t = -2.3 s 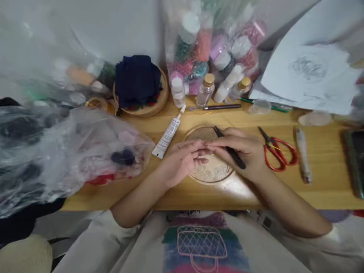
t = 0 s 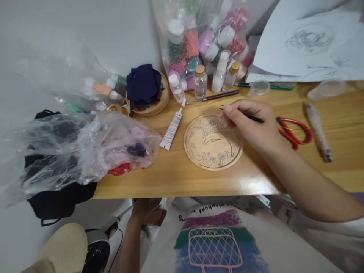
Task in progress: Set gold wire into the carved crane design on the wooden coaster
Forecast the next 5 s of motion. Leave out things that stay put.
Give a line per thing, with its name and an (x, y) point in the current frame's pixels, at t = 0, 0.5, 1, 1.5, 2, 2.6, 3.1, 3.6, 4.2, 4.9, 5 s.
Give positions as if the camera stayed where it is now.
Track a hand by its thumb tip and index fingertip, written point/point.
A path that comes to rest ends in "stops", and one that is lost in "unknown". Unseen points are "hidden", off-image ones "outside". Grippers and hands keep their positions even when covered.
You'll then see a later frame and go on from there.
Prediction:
black tweezers: (243, 114) (239, 113) (241, 107) (244, 104) (243, 106) (249, 102) (242, 108) (240, 106) (249, 104) (220, 123) (222, 124)
left hand: (162, 207)/(156, 208) (197, 132)/(199, 137) (197, 126)/(199, 128) (216, 163)/(223, 143) (214, 160)/(221, 140) (212, 154)/(214, 141) (208, 155)/(213, 144) (213, 163)/(217, 139) (216, 130)/(218, 120) (199, 117)/(197, 123) (199, 120)/(197, 124)
right hand: (223, 107)/(224, 123) (219, 107)/(220, 121) (227, 96)/(222, 113) (234, 88)/(223, 109) (232, 91)/(222, 111) (231, 92)/(230, 113) (219, 101)/(216, 99) (217, 101)/(215, 98) (229, 92)/(226, 114) (203, 127)/(200, 124) (205, 128)/(201, 125)

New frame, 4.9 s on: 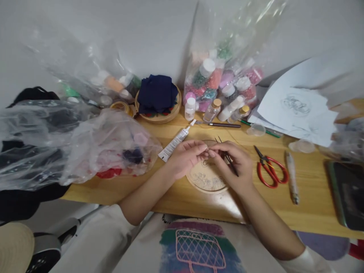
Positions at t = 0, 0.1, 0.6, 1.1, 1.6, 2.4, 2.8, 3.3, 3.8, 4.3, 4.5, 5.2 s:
black tweezers: (227, 156) (228, 157) (228, 159) (229, 159) (230, 160) (230, 161) (230, 162) (228, 162) (231, 160) stops
left hand: (210, 146)/(205, 148) (210, 148)/(205, 149) (211, 150)/(204, 150) (209, 148)/(206, 152) (211, 150)/(209, 153) (213, 152)/(209, 153) (212, 150)/(207, 154) (211, 149)/(205, 157) (213, 154)/(209, 155) (216, 154)/(212, 158) (216, 154)/(210, 157) (214, 154)/(208, 160)
right hand: (210, 154)/(208, 151) (211, 155)/(209, 152) (210, 157)/(209, 154) (211, 156)/(210, 154) (211, 157)/(211, 156) (212, 158)/(211, 156) (210, 160)/(209, 156) (209, 161)/(207, 158) (211, 160)/(212, 156) (212, 165)/(212, 159) stops

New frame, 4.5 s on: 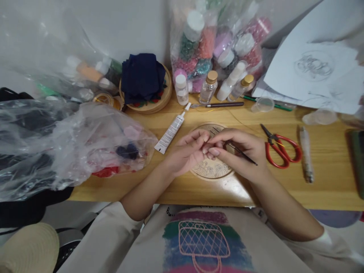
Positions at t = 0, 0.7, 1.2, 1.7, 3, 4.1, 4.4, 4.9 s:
black tweezers: (233, 146) (234, 146) (237, 144) (236, 145) (249, 150) (246, 150) stops
left hand: (213, 138)/(209, 143) (211, 140)/(206, 147) (213, 145)/(209, 146) (208, 139)/(203, 149) (208, 133)/(206, 140) (208, 135)/(208, 141) stops
right hand: (210, 152)/(208, 145) (209, 153)/(210, 148) (210, 149)/(213, 146) (213, 149)/(213, 145) (223, 151)/(225, 129) (222, 151)/(219, 142) (223, 151)/(219, 143) (221, 153)/(217, 145)

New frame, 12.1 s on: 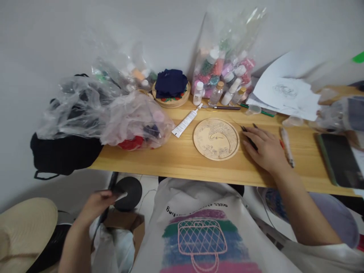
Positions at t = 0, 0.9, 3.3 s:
left hand: (114, 191)/(104, 205) (190, 142)/(218, 135) (194, 147)/(227, 140)
right hand: (242, 142)/(240, 134) (209, 136)/(201, 135) (228, 148)/(232, 138)

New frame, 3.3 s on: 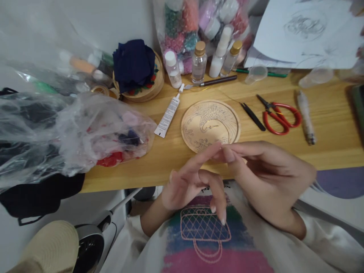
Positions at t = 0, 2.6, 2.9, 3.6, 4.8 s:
left hand: (169, 173)/(220, 143) (185, 150)/(184, 141) (199, 158)/(200, 142) (202, 150)/(205, 132) (196, 138)/(187, 117)

